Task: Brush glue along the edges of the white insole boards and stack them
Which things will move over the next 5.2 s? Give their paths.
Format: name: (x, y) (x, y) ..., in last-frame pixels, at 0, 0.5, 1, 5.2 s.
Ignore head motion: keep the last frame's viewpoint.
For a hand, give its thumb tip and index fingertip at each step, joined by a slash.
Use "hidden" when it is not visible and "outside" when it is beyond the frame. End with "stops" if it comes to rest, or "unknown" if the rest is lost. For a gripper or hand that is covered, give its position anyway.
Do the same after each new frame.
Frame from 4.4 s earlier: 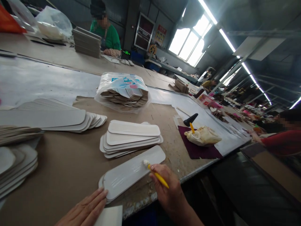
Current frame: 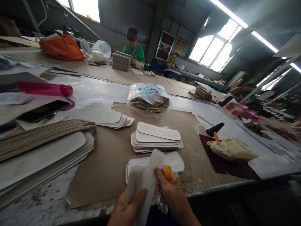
yellow-handled glue brush: (167, 179) (183, 170) (162, 165) (198, 172)
bundle of thin white strips: (135, 187) (137, 198) hidden (131, 191)
thin white lining strip: (150, 182) (160, 182) (177, 185) (160, 165)
left hand: (148, 187)/(147, 188) (145, 209)/(144, 199) unknown
right hand: (155, 168)/(159, 179) (168, 163)/(168, 170) (154, 169)/(163, 175) (185, 158)/(190, 164)

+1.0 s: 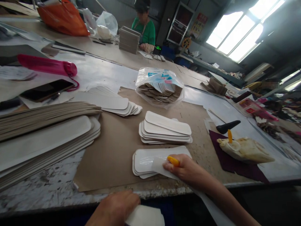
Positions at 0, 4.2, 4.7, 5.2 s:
yellow-handled glue brush: (174, 161) (211, 171) (212, 174) (207, 173)
bundle of thin white strips: hidden (139, 181) (114, 161) (120, 156)
white insole board: (158, 159) (170, 160) (163, 163) (164, 161)
thin white lining strip: (193, 186) (170, 160) (164, 163) (164, 161)
right hand: (165, 164)/(175, 172) (198, 156)/(201, 162) (203, 156)/(205, 161) (199, 155)/(198, 161)

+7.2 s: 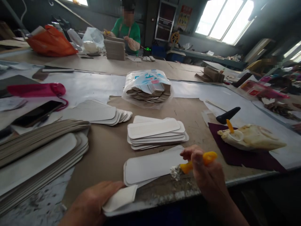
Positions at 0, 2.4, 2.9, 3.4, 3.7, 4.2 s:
yellow-handled glue brush: (193, 164) (177, 187) (180, 183) (157, 167) (140, 162) (139, 160)
bundle of thin white strips: (121, 199) hidden (143, 207) (134, 207) (128, 207) (130, 201)
thin white lining strip: hidden hidden (159, 186) (174, 191) (153, 174) (152, 172)
right hand: (196, 151)/(184, 156) (166, 187)/(162, 186) (164, 179)/(161, 177) (150, 179)/(161, 182) (137, 176)/(145, 174) (137, 172)/(145, 171)

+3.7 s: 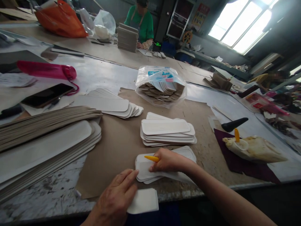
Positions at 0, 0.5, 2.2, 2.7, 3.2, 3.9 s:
yellow-handled glue brush: (153, 159) (151, 157) (187, 154) (202, 157) (224, 174) (213, 179)
bundle of thin white strips: (143, 201) (145, 195) hidden hidden hidden (110, 177)
white insole board: (158, 164) (158, 164) (158, 164) (164, 164) (176, 163) (159, 168)
thin white lining strip: (167, 172) (166, 170) (163, 164) (163, 164) (173, 162) (159, 168)
left hand: (127, 189)/(137, 188) (130, 183)/(139, 181) unknown
right hand: (151, 172)/(158, 171) (149, 168)/(157, 168) (189, 156)/(188, 155) (201, 157)/(199, 161) (207, 158)/(208, 165) (197, 163)/(200, 170)

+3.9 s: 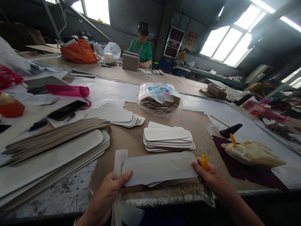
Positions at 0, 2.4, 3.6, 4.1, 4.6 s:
yellow-handled glue brush: (206, 176) (206, 180) (204, 173) (207, 147) (204, 167)
bundle of thin white strips: (119, 176) (128, 164) hidden (138, 131) (147, 190)
white insole board: (160, 168) (158, 172) (156, 170) (165, 136) (167, 133)
thin white lining strip: (160, 168) (157, 172) (155, 170) (165, 136) (167, 133)
left hand: (133, 170)/(133, 168) (136, 163)/(132, 187) unknown
right hand: (192, 162)/(196, 170) (194, 162)/(196, 172) (192, 157)/(194, 166) (198, 135)/(200, 142) (207, 151)/(196, 157)

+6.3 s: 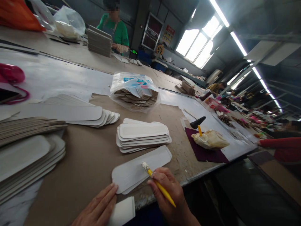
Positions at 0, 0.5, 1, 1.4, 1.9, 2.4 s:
yellow-handled glue brush: (159, 184) (154, 179) (177, 175) (146, 183) (153, 198) (166, 173)
bundle of thin white strips: (122, 212) (122, 213) (101, 196) (122, 195) (125, 200) hidden
thin white lining strip: hidden hidden hidden hidden (135, 185) (160, 184)
left hand: (100, 212)/(120, 198) (96, 214)/(118, 198) (107, 197)/(114, 190) (139, 204)/(133, 217) (138, 197)/(139, 201) unknown
right hand: (154, 183)/(151, 180) (146, 177)/(143, 178) (171, 168)/(166, 172) (128, 188)/(133, 190) (142, 186)/(142, 188) (154, 165)/(155, 169)

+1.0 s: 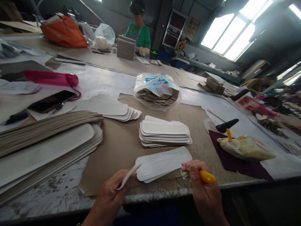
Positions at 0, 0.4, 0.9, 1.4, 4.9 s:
yellow-handled glue brush: (199, 176) (167, 176) (173, 191) (186, 172) (194, 156)
bundle of thin white strips: (128, 178) (145, 181) (147, 186) hidden (144, 199)
thin white lining strip: hidden hidden (156, 175) (180, 181) (164, 164)
left hand: (132, 180)/(137, 176) (160, 192)/(154, 203) (159, 186)/(159, 191) unknown
right hand: (192, 167)/(186, 170) (150, 176)/(154, 179) (163, 177)/(162, 180) (174, 161)/(174, 166) (192, 155)/(192, 160)

